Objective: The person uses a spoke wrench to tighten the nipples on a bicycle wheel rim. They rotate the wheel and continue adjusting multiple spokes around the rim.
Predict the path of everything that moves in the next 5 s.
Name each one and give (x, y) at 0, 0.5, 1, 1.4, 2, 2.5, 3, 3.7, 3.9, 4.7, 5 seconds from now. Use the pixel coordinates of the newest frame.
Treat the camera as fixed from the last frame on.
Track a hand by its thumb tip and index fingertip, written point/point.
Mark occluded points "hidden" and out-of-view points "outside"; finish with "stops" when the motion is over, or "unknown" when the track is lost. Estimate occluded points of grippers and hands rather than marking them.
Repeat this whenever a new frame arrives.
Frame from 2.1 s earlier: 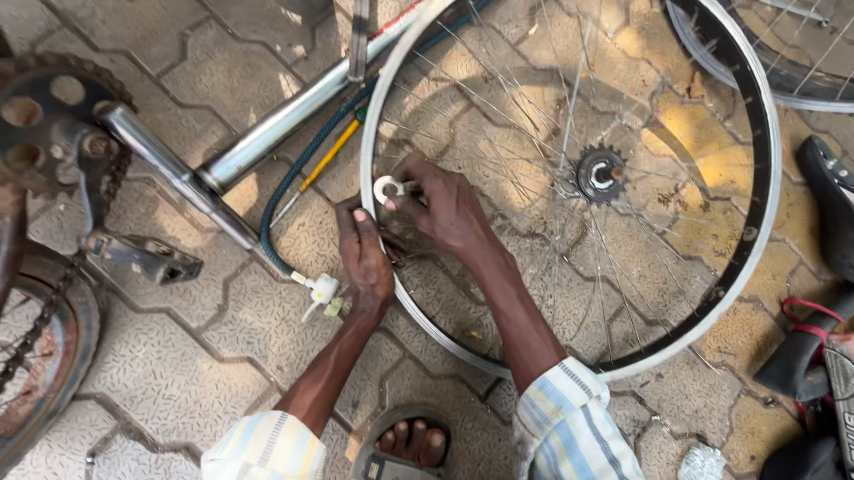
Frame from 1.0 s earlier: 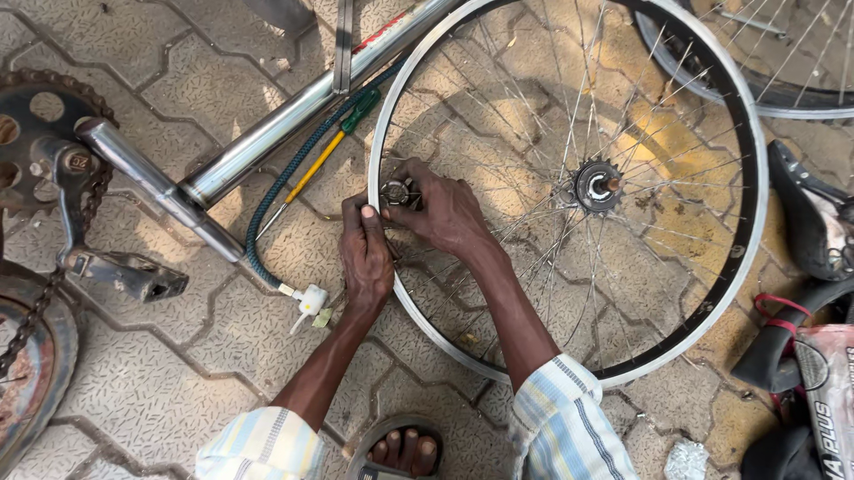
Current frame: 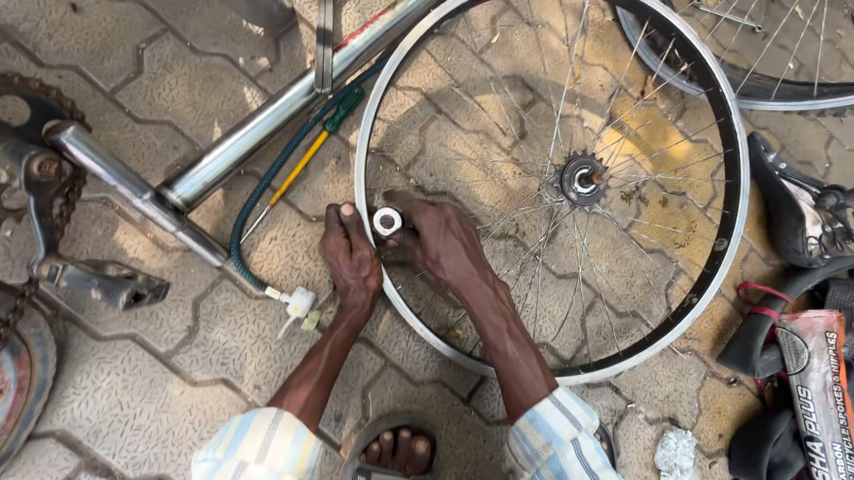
round metal spoke wrench: (387, 221) (390, 221) (389, 223) (387, 221) (391, 223) (389, 226) (394, 221) (401, 256) (402, 254) (406, 256) (401, 262)
right hand: (399, 234)/(386, 204) (394, 228)/(400, 220) (406, 221)/(409, 227) (407, 225)/(408, 210) (401, 238)/(401, 221) (402, 222)/(404, 212) (398, 235)/(405, 221) (411, 263)/(410, 253) (400, 272)/(404, 257) (409, 269)/(414, 260) (412, 275)/(417, 260)

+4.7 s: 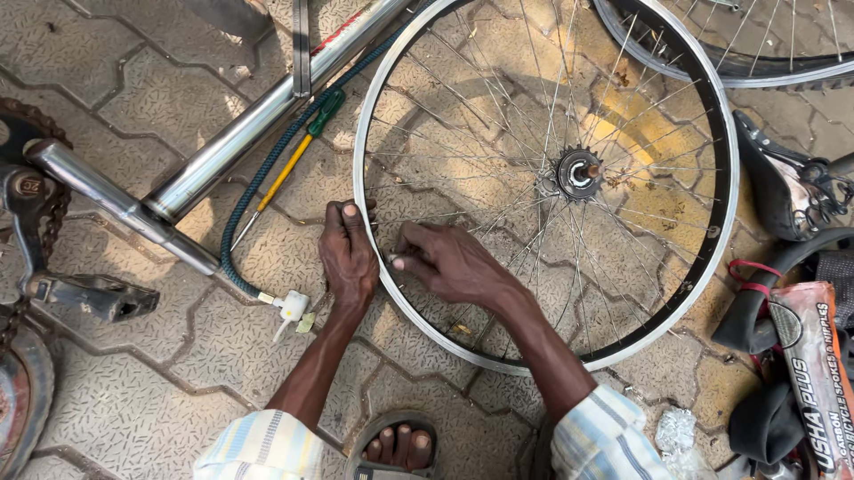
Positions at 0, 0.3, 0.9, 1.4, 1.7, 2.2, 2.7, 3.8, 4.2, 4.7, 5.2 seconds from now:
round metal spoke wrench: (399, 255) (394, 260) (395, 252) (395, 252) (398, 252) (401, 254) (399, 254) (402, 261) (415, 201) (391, 190) (388, 191)
left hand: (347, 205)/(363, 213) (347, 204)/(364, 212) (346, 205)/(363, 212) (347, 205)/(364, 211) (348, 203)/(363, 214) (350, 202)/(362, 216) (352, 203)/(363, 220) (360, 201)/(360, 213) (370, 204)/(365, 181) (371, 208)/(365, 186) (368, 207)/(369, 191)
right hand: (403, 267)/(408, 258) (406, 273)/(410, 258) (400, 275)/(404, 257) (403, 274)/(408, 255) (400, 265)/(406, 253) (408, 265)/(415, 254) (404, 276)/(410, 256) (409, 276)/(410, 264) (418, 221)/(416, 189) (407, 187)/(397, 178) (407, 187)/(406, 183)

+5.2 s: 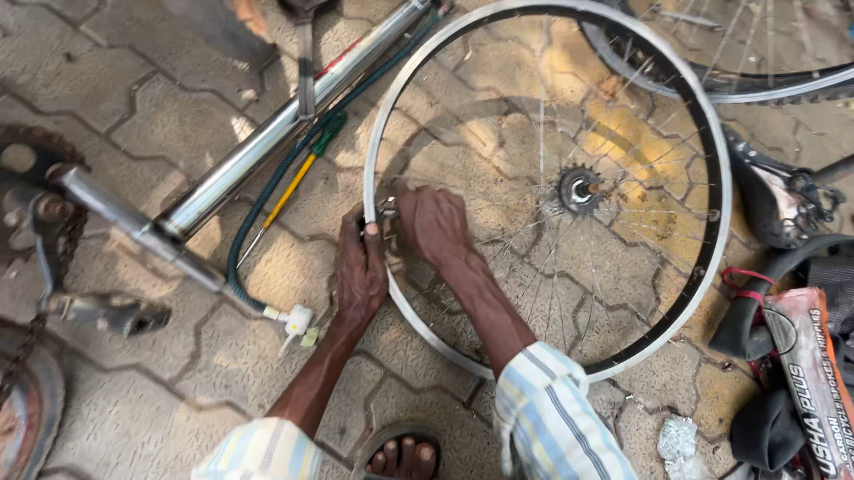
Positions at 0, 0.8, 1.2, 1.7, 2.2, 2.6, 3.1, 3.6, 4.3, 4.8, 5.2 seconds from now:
round metal spoke wrench: (388, 207) (389, 208) (394, 207) (390, 212) (389, 212) (392, 210) (381, 216) (382, 215) (394, 223) (395, 232) (399, 232)
tireless bicycle wheel with silver and black rim: (547, 191) (548, 191) (549, 192) (543, 199) (546, 196) (549, 194) (533, 202) (536, 203) (549, 199) stops
left hand: (370, 222)/(370, 207) (369, 222)/(370, 207) (370, 223)/(372, 208) (371, 226)/(367, 211) (371, 226)/(367, 213) (371, 224)/(371, 211) (366, 227)/(360, 212) (367, 227)/(363, 214) (378, 231)/(370, 211) (372, 226)/(376, 232) (375, 225)/(377, 229)
right hand: (407, 203)/(406, 199) (398, 205)/(407, 213) (404, 207)/(404, 189) (397, 197)/(406, 212) (399, 213)/(402, 192) (397, 232)/(400, 204) (396, 211)/(393, 204) (401, 213)/(396, 190) (398, 246)/(401, 221) (411, 241)/(412, 223) (401, 252)/(407, 236)

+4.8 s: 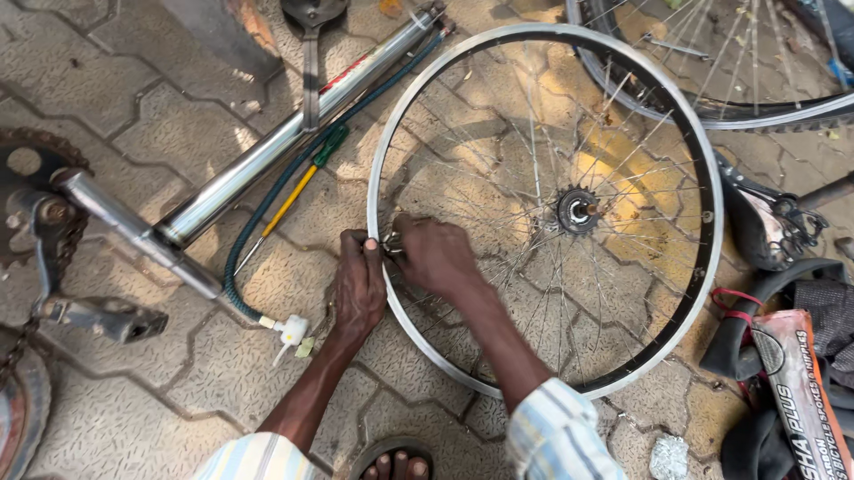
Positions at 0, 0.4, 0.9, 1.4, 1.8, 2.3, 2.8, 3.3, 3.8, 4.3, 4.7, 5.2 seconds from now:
round metal spoke wrench: (392, 244) (396, 244) (410, 212) (389, 219) (386, 219) (385, 220) (391, 223) (393, 223) (394, 222) (395, 248) (398, 248) (412, 228)
left hand: (369, 238)/(373, 244) (373, 237)/(374, 241) (387, 240)/(366, 206) (379, 239)/(368, 212) (373, 237)/(364, 211) (371, 240)/(364, 212) (379, 240)/(369, 213) (378, 240)/(370, 212) (378, 240)/(373, 214) (374, 237)/(365, 214) stops
right hand: (408, 253)/(409, 236) (398, 264)/(404, 249) (411, 230)/(408, 207) (388, 241)/(395, 213) (385, 235)/(388, 210) (382, 234)/(384, 209) (394, 233)/(395, 217) (394, 234)/(399, 221) (394, 237)/(400, 226) (402, 249)/(406, 243) (396, 258)/(403, 245) (405, 248)/(410, 220)

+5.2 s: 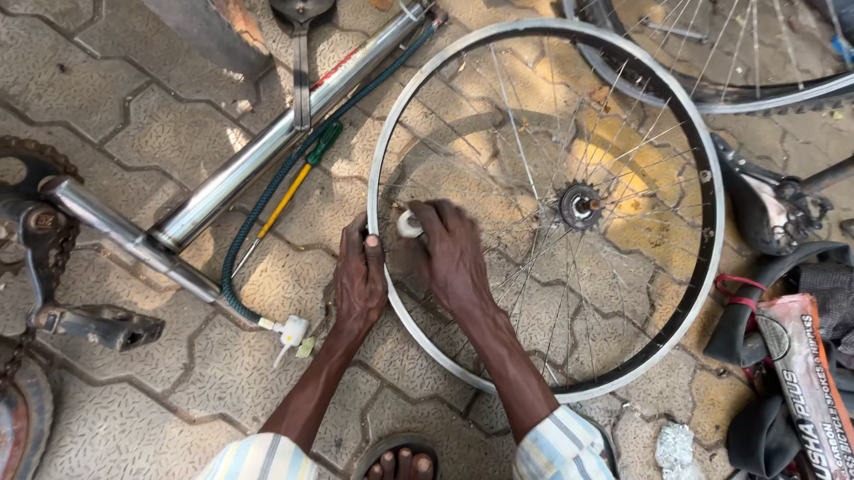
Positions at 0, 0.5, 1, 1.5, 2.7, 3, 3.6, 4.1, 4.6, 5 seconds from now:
round metal spoke wrench: (410, 224) (393, 223) stops
right hand: (403, 244)/(408, 215) (410, 229)/(407, 217) (405, 233)/(410, 218) (389, 241)/(392, 202) (398, 219)/(407, 219) (391, 233)/(394, 219) (399, 226)/(407, 214) (397, 222)/(403, 211) (395, 227)/(404, 219) (397, 235)/(399, 217)

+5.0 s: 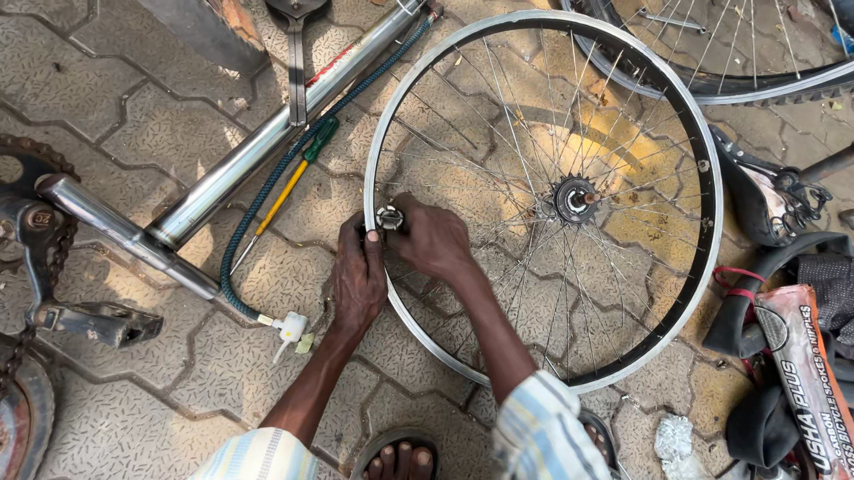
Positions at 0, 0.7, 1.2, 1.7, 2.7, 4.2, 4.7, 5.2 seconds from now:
round metal spoke wrench: (390, 217) (408, 216) (391, 219) stops

